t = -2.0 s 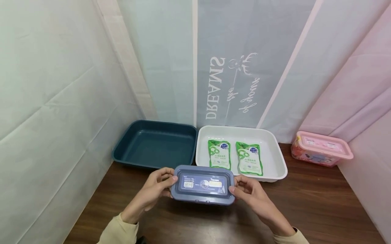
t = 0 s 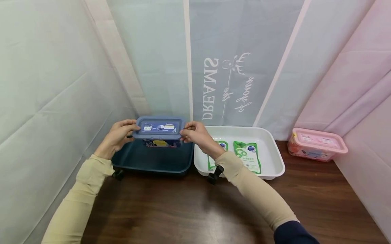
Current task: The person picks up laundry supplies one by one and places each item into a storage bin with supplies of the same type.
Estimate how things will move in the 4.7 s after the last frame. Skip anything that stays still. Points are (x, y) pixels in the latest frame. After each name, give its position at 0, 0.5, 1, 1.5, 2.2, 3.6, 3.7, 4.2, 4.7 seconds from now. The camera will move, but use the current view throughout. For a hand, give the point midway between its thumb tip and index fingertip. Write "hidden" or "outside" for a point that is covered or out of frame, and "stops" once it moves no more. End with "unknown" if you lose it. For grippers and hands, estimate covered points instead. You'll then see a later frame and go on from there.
left hand: (141, 124) (140, 126) (142, 130) (144, 131) (145, 130) (168, 130) (174, 132) (204, 138) (219, 146)
right hand: (183, 131) (180, 133) (179, 134) (181, 136) (182, 137) (243, 125) (259, 125) (301, 131) (308, 137)

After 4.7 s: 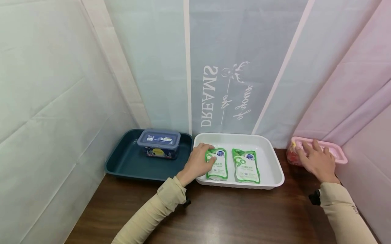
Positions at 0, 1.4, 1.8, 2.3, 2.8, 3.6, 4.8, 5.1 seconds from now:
pink laundry pod box: (316, 153) (321, 166) (322, 172) (324, 179) (324, 188) (314, 206) (286, 210) (279, 210)
left hand: (218, 154) (245, 171) (251, 175) (259, 182) (271, 192) (281, 200) (265, 202) (257, 201)
right hand: (307, 146) (312, 159) (314, 164) (315, 172) (314, 182) (301, 202) (292, 208) (305, 205)

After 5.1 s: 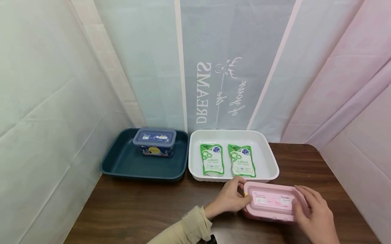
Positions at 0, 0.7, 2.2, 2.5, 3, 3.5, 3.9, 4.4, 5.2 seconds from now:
pink laundry pod box: (274, 202) (254, 204) (225, 202) (213, 196) (186, 180) (156, 160) (150, 154) (149, 158) (145, 162)
left hand: (253, 195) (234, 195) (203, 198) (190, 194) (162, 177) (135, 152) (130, 147) (129, 152) (127, 157)
right hand: (299, 197) (282, 204) (253, 205) (241, 198) (215, 182) (185, 162) (174, 156) (171, 161) (167, 166)

